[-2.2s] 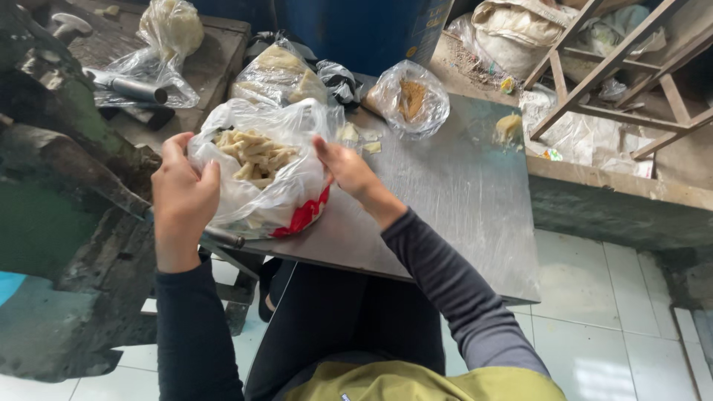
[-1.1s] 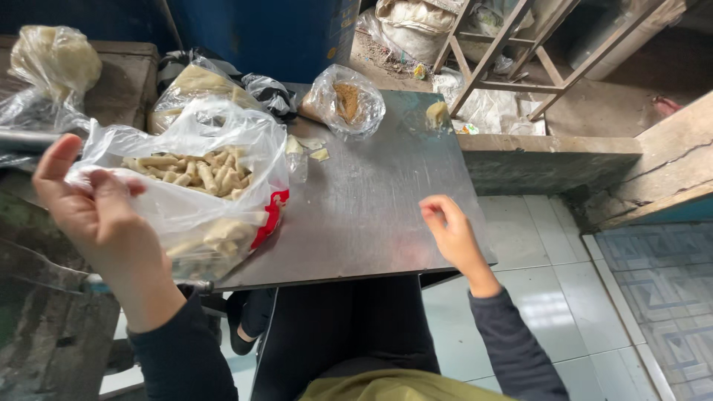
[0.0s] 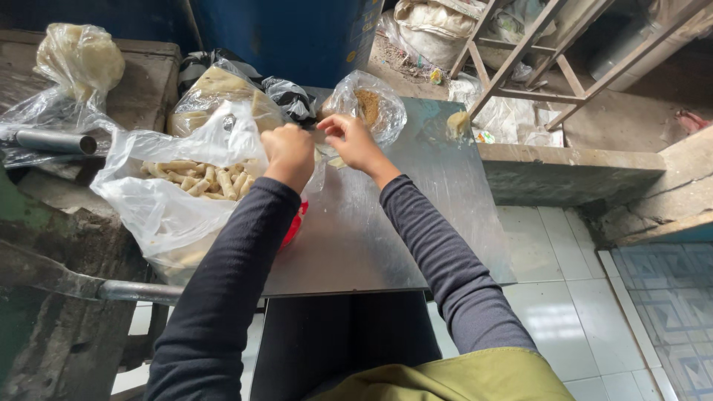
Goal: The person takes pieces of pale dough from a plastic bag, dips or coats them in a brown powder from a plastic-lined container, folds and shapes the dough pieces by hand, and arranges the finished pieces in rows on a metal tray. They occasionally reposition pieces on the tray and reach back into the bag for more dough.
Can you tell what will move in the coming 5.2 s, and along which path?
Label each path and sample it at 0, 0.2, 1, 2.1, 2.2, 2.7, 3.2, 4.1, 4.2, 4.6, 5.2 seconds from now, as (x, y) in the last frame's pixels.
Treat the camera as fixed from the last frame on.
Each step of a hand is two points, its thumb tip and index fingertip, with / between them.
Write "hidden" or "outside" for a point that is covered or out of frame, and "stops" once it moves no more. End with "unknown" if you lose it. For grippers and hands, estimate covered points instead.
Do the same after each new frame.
left hand: (303, 146)/(304, 144) (288, 162)/(286, 149) (282, 103)/(273, 103) (271, 103)/(262, 99) (270, 102)/(262, 99) (272, 102)/(264, 99) (273, 103)/(265, 99) (274, 105)/(266, 103) (274, 105)/(266, 103) (275, 104)/(267, 102) (252, 84)/(253, 84)
right hand: (321, 137)/(316, 124) (307, 154)/(305, 141) (280, 138)/(266, 132) (262, 116)/(263, 107) (264, 111)/(261, 106) (266, 116)/(264, 105) (266, 123)/(265, 110) (269, 128)/(266, 113) (268, 127)/(264, 112) (272, 120)/(271, 106) (271, 101)/(267, 99)

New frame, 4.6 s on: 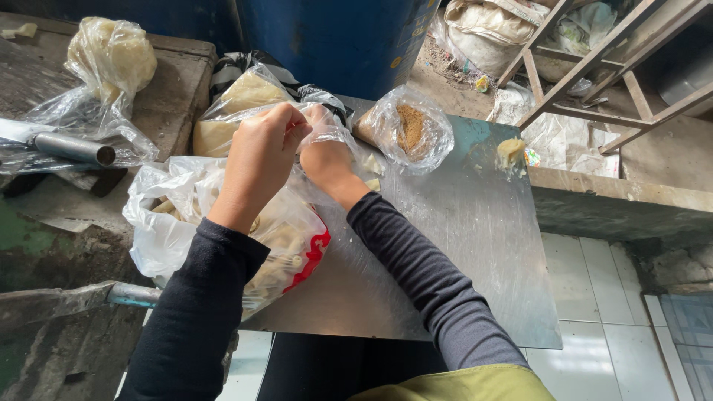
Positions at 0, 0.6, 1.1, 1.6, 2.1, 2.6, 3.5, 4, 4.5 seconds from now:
clear plastic bag of dough sheets: (247, 111) (250, 112) (260, 119) (264, 124) stops
stack of pale dough sheets: hidden hidden (449, 192) (470, 206) (431, 208) (429, 206) (433, 205) (435, 215) (435, 223)
left hand: (308, 126)/(299, 123) (285, 102)/(286, 102) (361, 185)/(365, 133) (464, 230)/(444, 171) (403, 181)/(438, 193) (411, 196)/(435, 193) (412, 199)/(436, 195) (414, 203)/(441, 207) (410, 200)/(445, 211)
right hand: (304, 135)/(305, 120) (305, 116)/(300, 113) (471, 194)/(457, 192) (481, 189)/(472, 181) (434, 220)/(437, 191) (433, 210)/(436, 196) (444, 203)/(451, 197) (450, 200)/(451, 193) (454, 189)/(451, 174)

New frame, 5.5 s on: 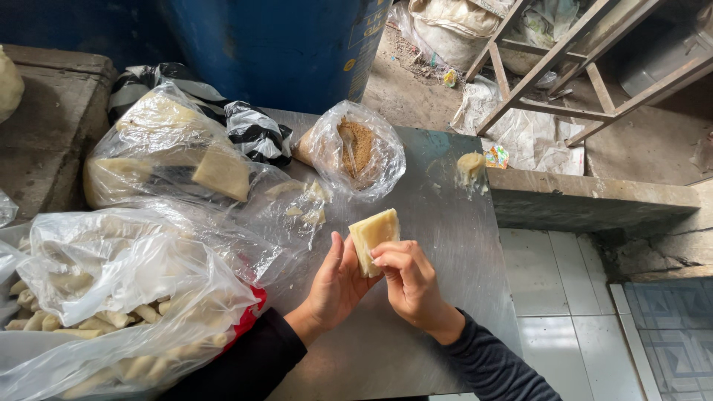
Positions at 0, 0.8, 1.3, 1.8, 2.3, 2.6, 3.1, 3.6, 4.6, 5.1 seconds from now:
stack of pale dough sheets: (374, 239) (372, 245) (364, 241) (374, 250) (383, 265) (384, 268) (374, 245) (378, 256) (388, 262) (392, 267)
left hand: (332, 231)/(378, 222) (315, 224)/(380, 221) (310, 230)/(377, 217) (380, 273)/(390, 242) (380, 284)/(398, 260) (385, 285)/(399, 262) (366, 249)/(373, 234) (378, 281)/(387, 242) (386, 286)/(391, 255) (391, 280)/(390, 256)
right hand: (381, 260)/(382, 259) (369, 212)/(360, 198) (368, 240)/(369, 233) (386, 255)/(376, 245) (392, 275)/(383, 261) (389, 269)/(380, 262) (394, 250)/(383, 237) (392, 269)/(389, 248) (411, 249)/(414, 245) (414, 207)/(408, 202)

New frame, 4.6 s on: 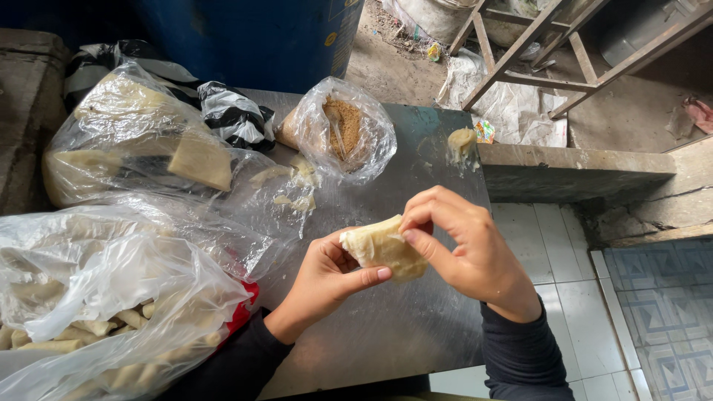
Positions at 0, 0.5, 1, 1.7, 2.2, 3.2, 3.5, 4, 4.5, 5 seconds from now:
stack of pale dough sheets: (384, 247) (387, 251) (363, 220) (359, 221) (343, 232) (355, 226) (356, 227) (359, 226) stops
left hand: (383, 272)/(386, 240) (387, 264)/(384, 239) (335, 232)/(360, 212) (372, 252)/(365, 215) (351, 229)/(350, 216) (340, 221)/(352, 219) (342, 221)/(353, 220) (338, 222)/(354, 219) (366, 242)/(368, 215) (375, 251)/(368, 213)
right hand: (409, 233)/(412, 229) (409, 189)/(402, 184) (375, 248)/(370, 224) (385, 242)/(383, 230) (359, 237)/(362, 216) (428, 195)/(420, 184) (418, 195)/(416, 182) (402, 200)/(409, 187) (385, 238)/(380, 229) (383, 247)/(379, 240)

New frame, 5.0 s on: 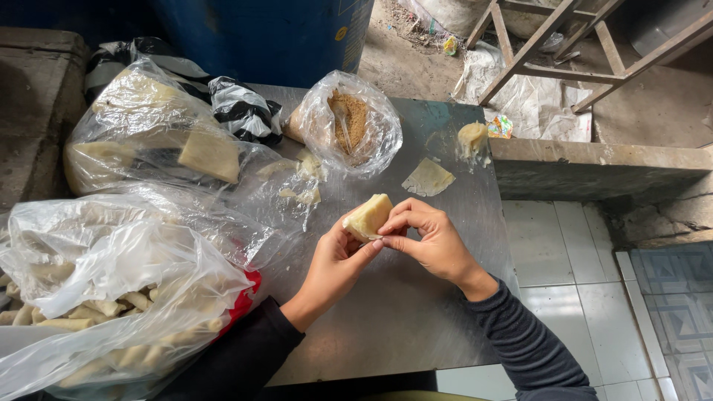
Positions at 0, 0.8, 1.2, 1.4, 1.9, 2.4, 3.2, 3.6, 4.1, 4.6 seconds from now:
thin pale dough sheet: hidden hidden hidden (414, 193) (425, 177) (426, 178) (433, 180) stops
left hand: (378, 244)/(373, 206) (370, 231)/(365, 208) (368, 229)/(366, 213) (354, 219)/(359, 210) (346, 217)/(352, 206) (347, 219)/(354, 209) (340, 220)/(370, 209) (343, 219)/(370, 206) (345, 218)/(372, 207) (350, 226)/(380, 217)
right hand: (387, 240)/(383, 233) (383, 228)/(379, 223) (379, 234)/(378, 230) (432, 189)/(428, 188) (432, 187)/(426, 181) (429, 191)/(424, 184) (384, 239)/(386, 225) (387, 232)/(388, 226) (383, 246)/(389, 228) (385, 232)/(388, 224)

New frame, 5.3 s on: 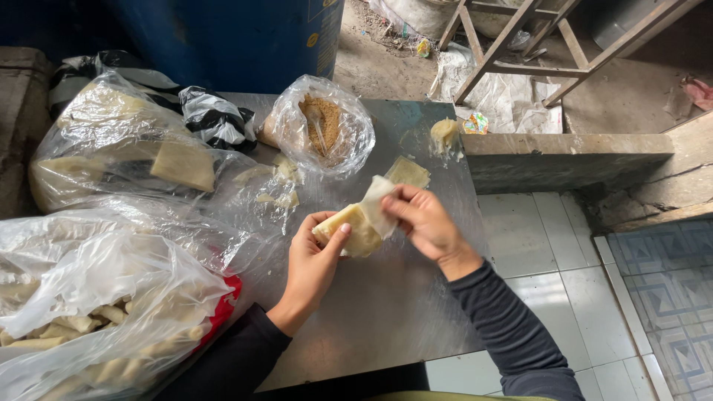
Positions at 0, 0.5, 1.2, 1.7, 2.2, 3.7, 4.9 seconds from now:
stack of pale dough sheets: (349, 231) (344, 228) (344, 228) (351, 218) stops
thin pale dough sheet: (380, 206) (403, 176) (403, 180) (408, 181) (408, 181) hidden hidden
left hand: (348, 226)/(343, 218) (337, 224)/(336, 216) (339, 223)/(339, 215) (348, 232)/(350, 209) (345, 228)/(342, 215) (331, 223)/(333, 213) (344, 230)/(342, 217)
right hand: (389, 200)/(383, 197) (416, 187)/(409, 179) (406, 197)/(403, 186) (364, 237)/(366, 221) (356, 235)/(364, 220) (418, 178)/(415, 173) (365, 238)/(372, 215)

